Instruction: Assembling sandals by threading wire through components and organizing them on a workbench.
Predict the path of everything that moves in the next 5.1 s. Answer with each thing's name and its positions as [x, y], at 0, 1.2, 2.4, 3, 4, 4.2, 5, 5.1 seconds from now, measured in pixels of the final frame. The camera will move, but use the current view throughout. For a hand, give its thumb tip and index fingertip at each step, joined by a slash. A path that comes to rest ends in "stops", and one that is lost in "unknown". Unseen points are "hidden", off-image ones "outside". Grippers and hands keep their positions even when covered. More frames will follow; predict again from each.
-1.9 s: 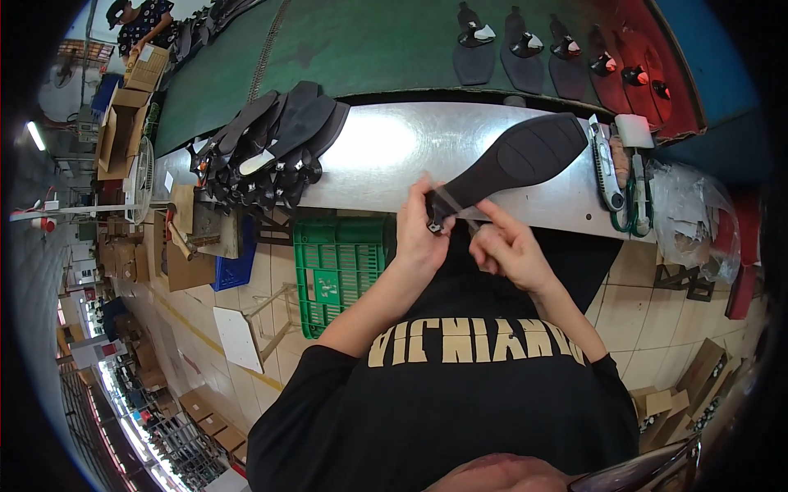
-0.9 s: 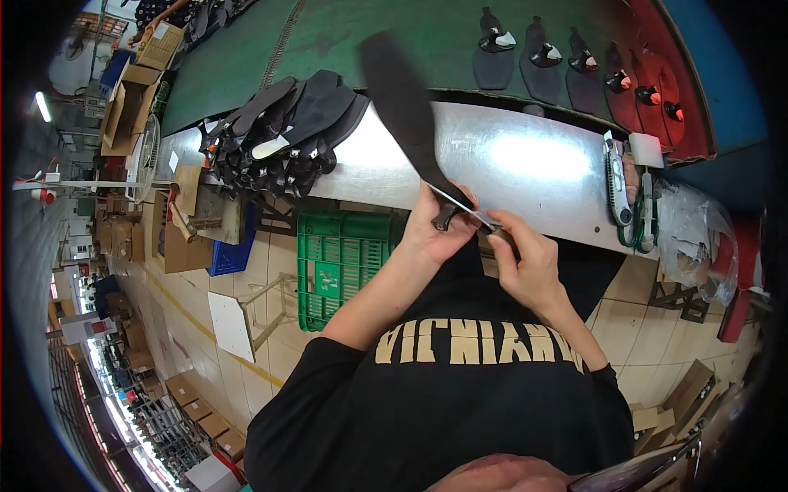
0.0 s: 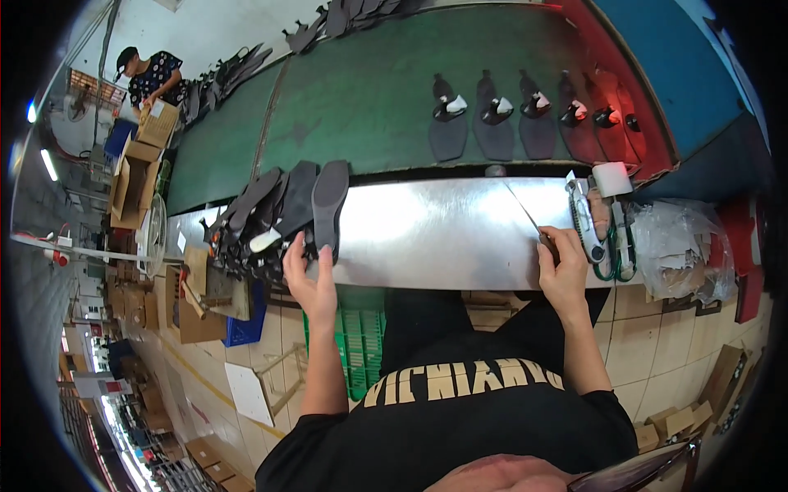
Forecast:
black sandal sole: [447, 128] [513, 265] [482, 297] [505, 303] [494, 301] [491, 301] [500, 295] [500, 296]
glossy black heel: [451, 107] [465, 265] [429, 283] [435, 299] [441, 283] [440, 282] [439, 296] [439, 297]
left hand: [330, 247]/[307, 232] [452, 269]/[457, 244] [425, 293]/[429, 265] [420, 307]/[433, 283] [429, 291]/[441, 263] [431, 290]/[443, 261] [436, 281]/[450, 274] [439, 284]/[450, 277]
right hand: [544, 247]/[543, 232] [534, 264]/[525, 230] [473, 314]/[469, 284] [467, 319]/[458, 288] [459, 319]/[460, 303] [458, 316]/[460, 301] [469, 299]/[476, 294] [468, 298]/[476, 294]

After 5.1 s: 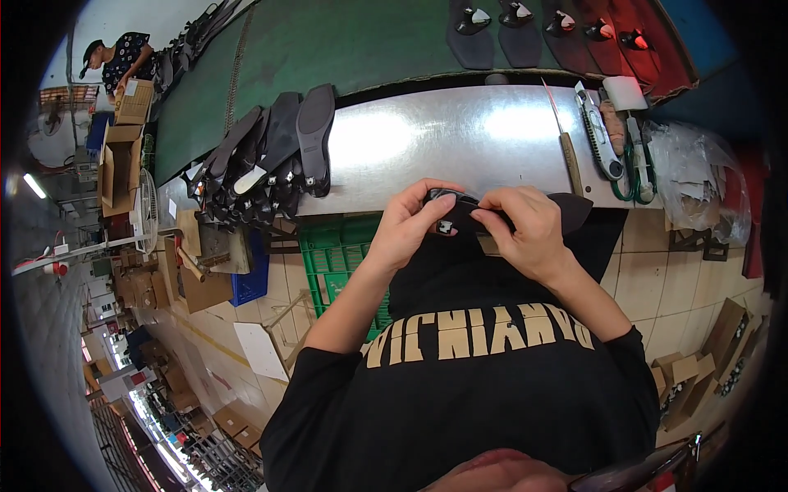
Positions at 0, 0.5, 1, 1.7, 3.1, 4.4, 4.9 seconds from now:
thin metal tool with wooden handle: [565, 139] [565, 139] [565, 139] [462, 215] [456, 213] [554, 122] [565, 131]
black sandal sole: [515, 214] [505, 223] [419, 136] [472, 134] [331, 176] hidden [315, 136]
glossy black heel: [448, 214] [447, 225] [378, 193] [425, 210] [422, 208] hidden [314, 184]
glossy black heel: [473, 20] [473, 20] [473, 20] [473, 20] [473, 20] [473, 20] [451, 7]
left hand: [446, 199]/[458, 192] [459, 211]/[463, 211] [370, 175]/[378, 166] [422, 168]/[436, 174] [372, 152]/[407, 173] [347, 77]/[331, 68] [445, 20]/[434, 12]
right hand: [481, 213]/[490, 207] [476, 216]/[482, 211] [558, 140]/[567, 113] [469, 222]/[459, 184] [471, 222]/[467, 206] [570, 146]/[568, 119] [565, 146]/[566, 112]

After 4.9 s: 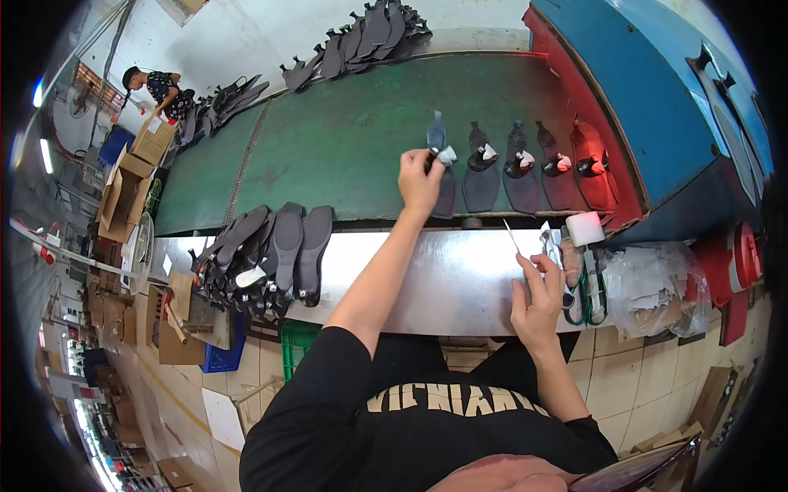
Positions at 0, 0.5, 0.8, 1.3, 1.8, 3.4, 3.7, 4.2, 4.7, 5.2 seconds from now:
black sandal sole: [442, 182] [476, 312] [459, 333] [455, 346] [451, 348] [461, 360] [461, 358] [458, 351] [464, 351] [455, 344]
glossy black heel: [440, 157] [430, 314] [410, 325] [413, 331] [408, 332] [418, 349] [417, 348] [421, 334] [420, 333] [414, 331]
left hand: [435, 162]/[427, 153] [417, 317]/[425, 299] [402, 328]/[405, 317] [400, 330]/[403, 308] [401, 338]/[405, 314] [400, 357]/[412, 340] [406, 353]/[416, 336] [408, 344]/[420, 319] [413, 339]/[420, 317] [407, 336]/[419, 313]
right hand: [521, 284]/[522, 257] [485, 299]/[478, 281] [450, 358]/[471, 338] [450, 364]/[464, 348] [450, 363]/[448, 329] [445, 369]/[438, 341] [443, 364]/[439, 338] [445, 357]/[439, 341] [438, 363]/[436, 348] [433, 358]/[435, 349]

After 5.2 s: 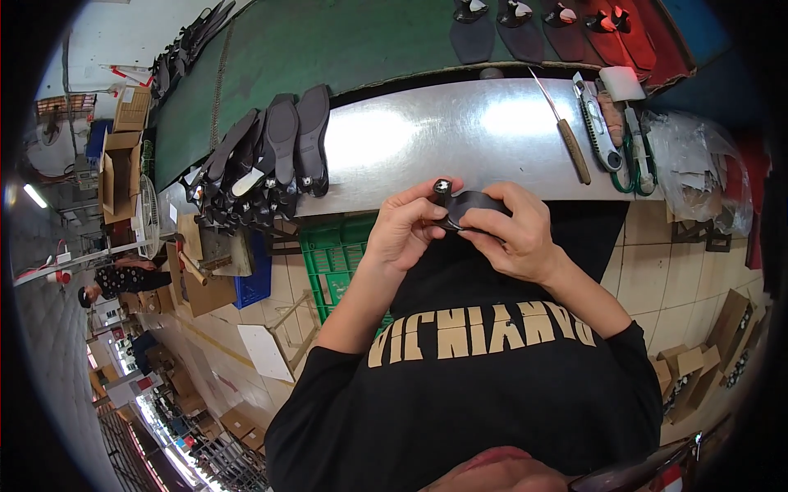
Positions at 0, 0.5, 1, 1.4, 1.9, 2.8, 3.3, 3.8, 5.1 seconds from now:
thin metal tool with wooden handle: [563, 125] [563, 125] [563, 125] [563, 125] [563, 125] [552, 109] [465, 241] [459, 291] [446, 217]
black sandal sole: [495, 212] [498, 226] [512, 225] [509, 221] [501, 226] [444, 140] [460, 127] [471, 169] [480, 163]
glossy black heel: [443, 198] [440, 221] [445, 227] [445, 232] [443, 232] [401, 194] [418, 217] [422, 287] [401, 203]
left hand: [434, 206]/[446, 177] [435, 194]/[455, 191] [449, 212]/[463, 205] [449, 216]/[454, 205] [452, 219]/[454, 215] [389, 177]/[401, 169] [408, 180]/[424, 181] [409, 240]/[430, 244] [335, 184]/[413, 184]
right hand: [470, 231]/[472, 217] [478, 224]/[485, 210] [482, 222]/[490, 218] [479, 225]/[486, 223] [476, 224]/[485, 218] [551, 132]/[553, 109] [478, 242]/[465, 204] [470, 288]/[455, 259] [470, 218]/[450, 209]

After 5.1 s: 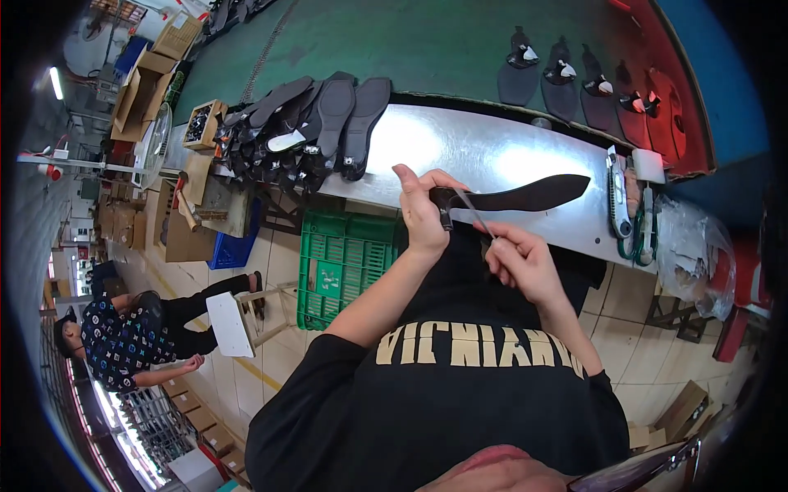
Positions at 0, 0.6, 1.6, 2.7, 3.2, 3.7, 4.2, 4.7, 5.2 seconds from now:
thin metal tool with wooden handle: [486, 231] [481, 215] [472, 236] [590, 188] stops
black sandal sole: [517, 197] [435, 117] [437, 113] [365, 123] stops
black sandal sole: [517, 76] [517, 76] [517, 76] [517, 76] [506, 62] [547, 195] [517, 228] [520, 236] [531, 243]
glossy black heel: [443, 209] [432, 206] [438, 193] [355, 165] stops
glossy black heel: [522, 57] [522, 57] [522, 57] [509, 58] [496, 54] [485, 191] [469, 209] [469, 209] [477, 216]
left hand: [393, 170]/[458, 195] [417, 153]/[437, 174] [392, 137]/[440, 159] [515, 62]/[502, 47] [502, 64]/[496, 52] [484, 192]/[491, 163] [462, 208]/[467, 179] [465, 222]/[469, 194] [469, 230]/[481, 202]
right hand: [498, 241]/[482, 228] [495, 235]/[488, 223] [487, 246]/[482, 239] [579, 205]/[582, 177] [583, 200]/[589, 176] [561, 194]/[546, 168] [509, 249]/[518, 217] stops

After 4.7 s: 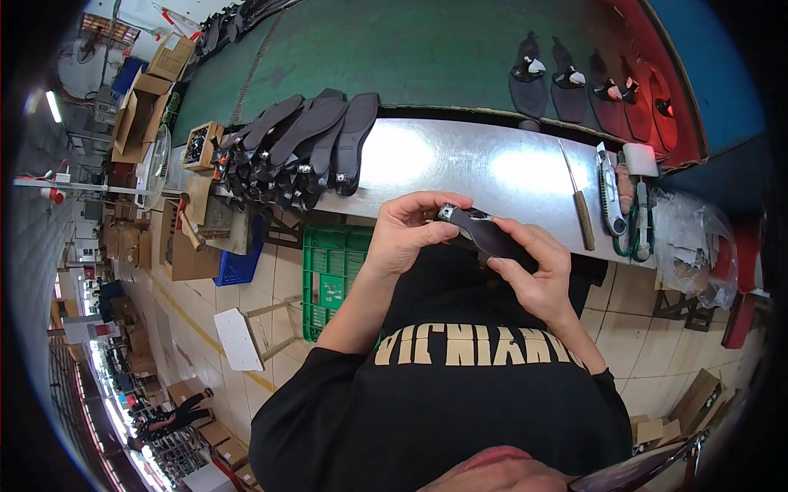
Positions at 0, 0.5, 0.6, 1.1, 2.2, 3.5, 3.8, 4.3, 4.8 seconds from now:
thin metal tool with wooden handle: [577, 194] [577, 194] [577, 194] [577, 194] [577, 194] [577, 194] [558, 202] [530, 214] [480, 237]
black sandal sole: [505, 244] [516, 250] [520, 253] [535, 256] [514, 249] [524, 241] [489, 188] [471, 172] [494, 159]
glossy black heel: [456, 219] [466, 224] [468, 230] [482, 237] [472, 222] [468, 238] [431, 209] [438, 222] [450, 230]
left hand: [450, 232]/[453, 205] [455, 240]/[465, 212] [452, 243]/[467, 214] [454, 250]/[473, 228] [454, 233]/[469, 206] [475, 239]/[468, 236] [417, 196]/[415, 189] [430, 200]/[447, 198] [446, 189]/[459, 197]
right hand: [496, 260]/[499, 221] [499, 261]/[495, 224] [499, 261]/[496, 225] [495, 263]/[491, 228] [477, 262]/[482, 245] [490, 246]/[498, 246] [539, 196]/[548, 174] [533, 228]/[528, 211] [485, 241]/[478, 211]

